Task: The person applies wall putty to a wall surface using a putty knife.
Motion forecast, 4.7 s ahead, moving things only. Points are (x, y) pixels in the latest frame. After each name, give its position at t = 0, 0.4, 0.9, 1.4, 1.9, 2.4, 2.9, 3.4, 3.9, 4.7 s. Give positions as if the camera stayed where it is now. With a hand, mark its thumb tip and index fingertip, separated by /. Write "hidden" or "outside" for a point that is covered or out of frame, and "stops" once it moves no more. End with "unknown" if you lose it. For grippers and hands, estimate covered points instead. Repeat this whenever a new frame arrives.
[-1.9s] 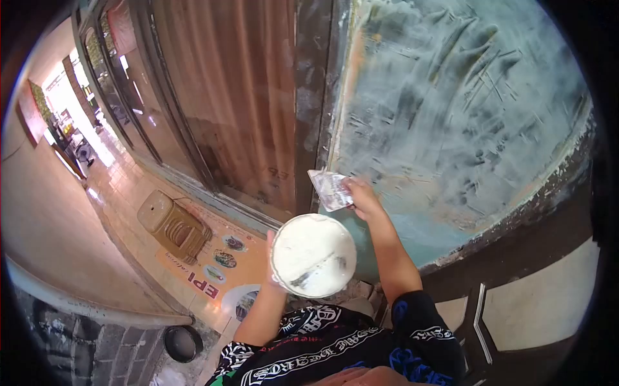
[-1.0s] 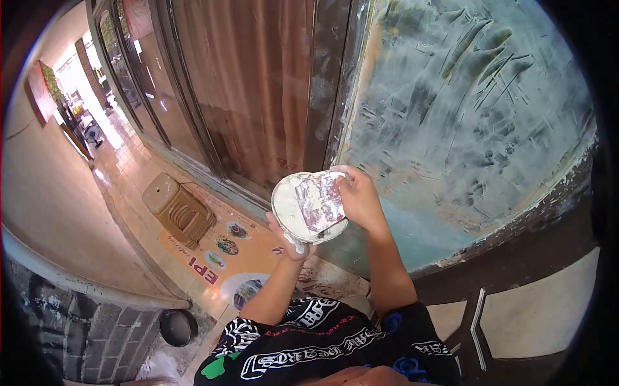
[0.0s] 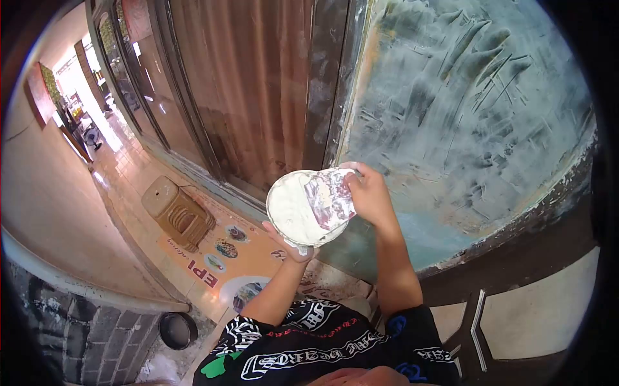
round tub of white putty: (306, 208) (305, 206) (302, 201) (318, 213) (322, 233) (325, 229) (339, 200) (338, 197) (334, 196) (328, 202)
putty-smeared flat scraper: (331, 198) (329, 190) (320, 182) (324, 195) (321, 211) (328, 201) (393, 106) (405, 72) (403, 79) (410, 76)
left hand: (257, 223)/(287, 188) (253, 217)/(287, 180) (244, 205)/(287, 171) (262, 189)/(315, 172) (301, 179)/(333, 176) (283, 177)/(334, 171) (297, 169)/(354, 173) (298, 168)/(354, 172) (293, 165)/(350, 170) (287, 173)/(339, 173)
right hand: (349, 173)/(343, 168) (343, 164)/(335, 159) (331, 152)/(323, 147) (315, 161)/(310, 160) (306, 184)/(299, 185) (318, 173)/(313, 173) (408, 89)/(411, 85) (411, 53)/(417, 49) (408, 61)/(414, 56) (422, 55)/(426, 53)

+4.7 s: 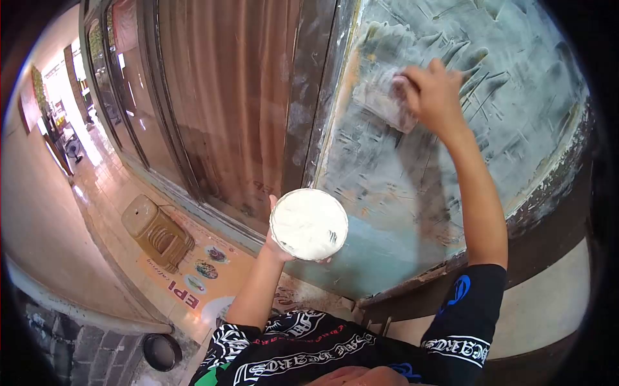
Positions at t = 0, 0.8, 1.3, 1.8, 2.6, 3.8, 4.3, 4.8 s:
round tub of white putty: (309, 224) (312, 228) (310, 232) (311, 235) (301, 229) (292, 227) (298, 227) (301, 231)
putty-smeared flat scraper: (388, 100) (382, 129) (385, 143) (383, 132) (372, 144) (367, 122) (392, 126) (403, 127)
left hand: (268, 196)/(318, 195) (272, 199)/(326, 201) (269, 205)/(322, 206) (268, 208)/(319, 207) (257, 207)/(305, 201) (249, 205)/(299, 202) (256, 203)/(303, 200) (260, 209)/(306, 204)
right hand: (401, 80)/(404, 77) (398, 109)/(397, 103) (398, 128)/(400, 124) (391, 124)/(395, 121) (380, 136)/(385, 134) (376, 113)/(384, 112) (405, 120)/(409, 118) (414, 121)/(417, 117)

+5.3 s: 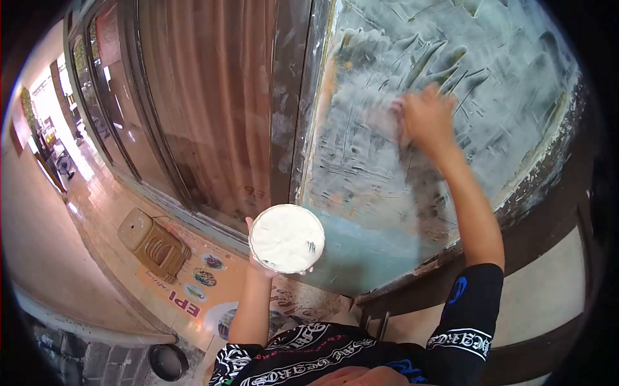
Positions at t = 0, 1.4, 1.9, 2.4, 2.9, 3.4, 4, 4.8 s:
round tub of white putty: (287, 239) (314, 239) (321, 226) (320, 221) (326, 219) (328, 220) (336, 221) (316, 229)
putty-smeared flat scraper: (389, 118) (383, 173) (389, 154) (405, 138) (430, 120) (427, 123) (405, 142) (455, 83)
left hand: (243, 220)/(289, 212) (266, 225)/(316, 212) (280, 207)/(331, 201) (277, 202)/(328, 195) (283, 199)/(336, 195) (287, 198)/(335, 193) (295, 198)/(348, 198) (274, 208)/(327, 204)
right hand: (404, 104)/(406, 100) (386, 168)/(391, 166) (398, 149)/(401, 146) (416, 128)/(421, 123) (443, 110)/(445, 107) (443, 114)/(444, 110) (418, 135)/(423, 131) (464, 86)/(467, 83)

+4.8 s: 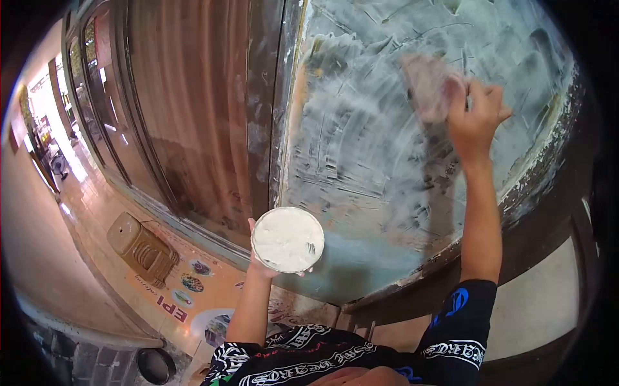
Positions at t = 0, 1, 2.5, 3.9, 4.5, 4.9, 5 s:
round tub of white putty: (287, 240) (258, 242) (275, 281) (296, 265) (303, 265) (303, 261) (301, 260)
putty-smeared flat scraper: (432, 87) (390, 116) (303, 229) (323, 259) (328, 257) (318, 251) (318, 249)
left hand: (246, 218)/(299, 215) (220, 226)/(262, 219) (236, 252)/(274, 250) (252, 272)/(283, 242) (259, 265)/(294, 239) (253, 257)/(293, 234) (251, 256)/(292, 233)
right hand: (442, 89)/(445, 86) (405, 110)/(411, 111) (316, 214)/(310, 220) (336, 243)/(331, 234) (339, 239)/(333, 232) (331, 235)/(325, 227) (331, 234)/(325, 225)

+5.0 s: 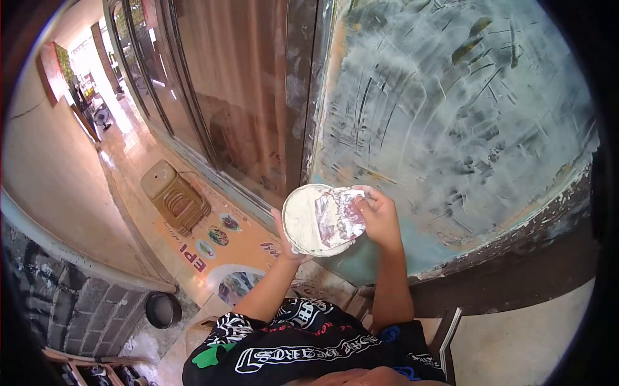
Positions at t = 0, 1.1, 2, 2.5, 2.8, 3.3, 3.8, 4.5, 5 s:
round tub of white putty: (318, 221) (288, 184) (274, 188) (271, 187) (272, 190) (268, 192) (267, 193) (268, 191) (273, 193)
putty-smeared flat scraper: (339, 214) (354, 98) (340, 142) (339, 155) (368, 93) (368, 117) (366, 107) (374, 111) (369, 115)
left hand: (268, 207)/(315, 191) (244, 172)/(286, 159) (233, 178)/(270, 163) (232, 174)/(271, 161) (231, 177)/(270, 164) (227, 181)/(264, 167) (228, 182)/(264, 169) (226, 179)/(264, 165) (231, 178)/(269, 167)
right hand: (356, 200)/(352, 190) (367, 88)/(371, 88) (354, 138)/(352, 133) (351, 154)/(349, 149) (383, 90)/(382, 84) (387, 113)/(385, 107) (382, 103)/(385, 100) (389, 104)/(394, 101) (386, 110)/(388, 105)

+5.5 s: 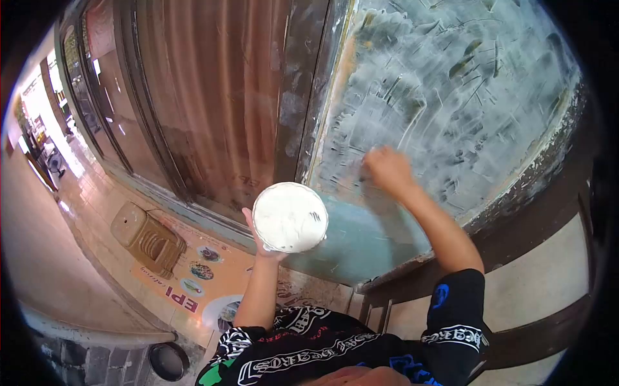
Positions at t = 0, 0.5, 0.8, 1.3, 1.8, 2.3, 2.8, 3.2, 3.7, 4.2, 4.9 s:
round tub of white putty: (290, 217) (285, 217) (284, 220) (281, 223) (306, 225) (309, 224) (311, 220) (305, 216) (299, 214) stops
putty-smeared flat scraper: (360, 172) (342, 197) (391, 96) (387, 111) (421, 115) (417, 131) (397, 156) (381, 163) (386, 137) (362, 136) (362, 172)
left hand: (240, 211)/(281, 190) (235, 211)/(274, 191) (237, 216)/(273, 196) (233, 223)/(266, 200) (258, 223)/(295, 200) (259, 226)/(296, 199) (262, 219)/(298, 196) (257, 217)/(293, 192) (250, 214)/(287, 189) (248, 213)/(284, 187) (248, 209)/(283, 185)
right hand: (373, 167)/(371, 162) (353, 197)/(352, 194) (402, 95)/(403, 98) (400, 106)/(401, 104) (435, 108)/(438, 109) (430, 126)/(434, 126) (409, 147)/(412, 146) (391, 159)/(396, 156) (398, 129)/(400, 125) (377, 133)/(379, 131) (372, 166)/(377, 164)

